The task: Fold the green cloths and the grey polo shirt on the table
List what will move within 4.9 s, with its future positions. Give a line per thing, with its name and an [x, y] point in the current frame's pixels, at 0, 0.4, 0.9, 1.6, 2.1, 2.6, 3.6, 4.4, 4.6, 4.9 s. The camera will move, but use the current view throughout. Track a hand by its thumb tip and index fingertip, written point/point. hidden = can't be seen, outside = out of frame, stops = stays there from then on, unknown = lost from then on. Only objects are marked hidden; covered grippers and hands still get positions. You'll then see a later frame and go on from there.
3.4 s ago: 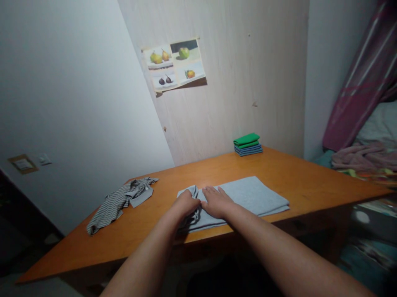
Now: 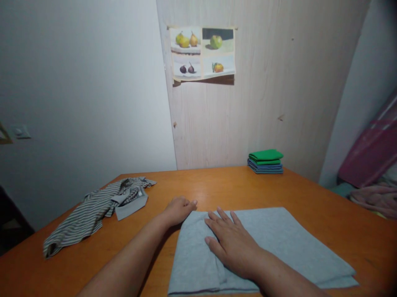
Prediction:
grey polo shirt: hidden [256, 249] [256, 249] [256, 249] [256, 249] [256, 249] [246, 244] [230, 246] [229, 244] [227, 245]
right hand: [208, 241]/[204, 221] [208, 241]/[205, 222] [225, 218]/[217, 208] [227, 208]/[220, 206] [233, 208]/[225, 205] [235, 240]/[236, 220] [292, 227]/[296, 228] [246, 237]/[242, 229] [241, 238]/[239, 230] [230, 234]/[235, 233]

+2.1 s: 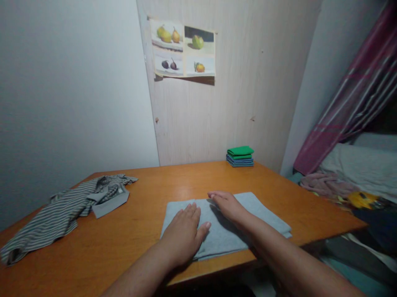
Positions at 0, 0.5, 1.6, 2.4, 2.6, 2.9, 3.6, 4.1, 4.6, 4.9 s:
grey polo shirt: [226, 226] [226, 226] [221, 223] [208, 226] [208, 225] [206, 225] stops
left hand: [209, 226]/[202, 211] [215, 237]/[206, 214] [218, 239]/[209, 215] unknown
right hand: [211, 195]/[205, 195] [213, 221]/[214, 206] [256, 206]/[258, 207] [221, 217]/[219, 212] [218, 219]/[216, 214] [209, 217]/[213, 216] [205, 213]/[203, 202] [205, 213]/[203, 202] [209, 232]/[207, 214] [226, 212]/[224, 206]

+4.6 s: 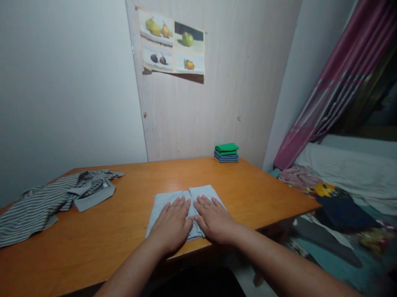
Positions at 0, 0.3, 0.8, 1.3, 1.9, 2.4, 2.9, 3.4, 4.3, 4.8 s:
grey polo shirt: [190, 213] [190, 213] [191, 214] [200, 219] [186, 228] [185, 218] [188, 214] stops
left hand: [193, 219]/[190, 203] [183, 210]/[180, 195] [162, 222]/[161, 214] [182, 221]/[182, 212] [185, 217]/[189, 211] [163, 199]/[164, 205] [169, 222]/[164, 227] [163, 228]/[163, 231] [166, 210]/[168, 208] [166, 212]/[173, 203]
right hand: [194, 219]/[193, 204] [210, 201]/[209, 196] [218, 206]/[221, 205] [221, 198]/[218, 194] [192, 217]/[185, 212] [169, 262]/[170, 244] [214, 227]/[203, 217] [202, 239]/[191, 223] [184, 204]/[181, 203] [183, 206]/[181, 206]

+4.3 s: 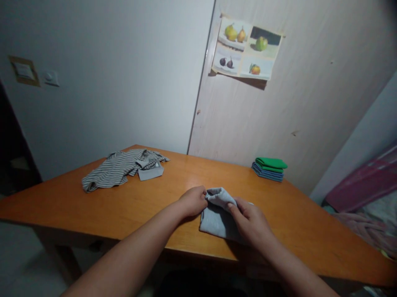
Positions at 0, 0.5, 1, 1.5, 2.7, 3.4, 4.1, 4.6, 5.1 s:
grey polo shirt: [225, 215] [226, 216] [233, 217] [233, 219] [227, 215] stops
left hand: [206, 203]/[207, 202] [205, 206]/[212, 200] [207, 205]/[207, 206] [207, 204]/[205, 205] [223, 213]/[221, 196] [217, 218]/[216, 201] [227, 214]/[222, 197] [210, 197]/[208, 188] [229, 238]/[234, 219]
right hand: [229, 205]/[223, 203] [230, 207]/[224, 206] [226, 230]/[219, 215] [219, 238]/[215, 217] [226, 204]/[228, 191] [222, 215]/[226, 201] [296, 219]/[276, 212] [285, 242]/[273, 237] [260, 249]/[253, 234]

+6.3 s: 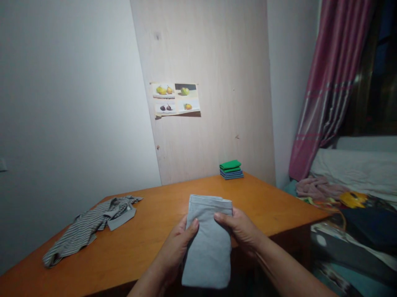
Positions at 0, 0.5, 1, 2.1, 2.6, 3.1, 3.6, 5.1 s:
grey polo shirt: [208, 241] [210, 251] [205, 241] [204, 241] [210, 250] [221, 256] [225, 247] [222, 240]
left hand: [200, 221]/[204, 210] [201, 224]/[204, 213] [195, 213]/[197, 205] [193, 215]/[194, 206] [199, 220]/[202, 210] [221, 238]/[219, 232] [209, 262]/[211, 254] [206, 228]/[207, 226]
right hand: [216, 216]/[209, 208] [216, 221]/[209, 215] [220, 229]/[207, 227] [217, 237]/[206, 229] [220, 225]/[209, 218] [217, 239]/[216, 226] [233, 215]/[232, 218] [241, 209]/[237, 215]

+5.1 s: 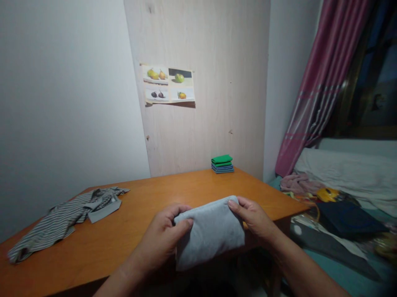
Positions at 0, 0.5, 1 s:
grey polo shirt: [210, 232] [215, 210] [225, 195]
left hand: [194, 221]/[196, 218] [203, 215]/[207, 211] [219, 222]/[225, 207]
right hand: [231, 202]/[226, 207] [229, 209]/[219, 223] [229, 199]/[227, 197]

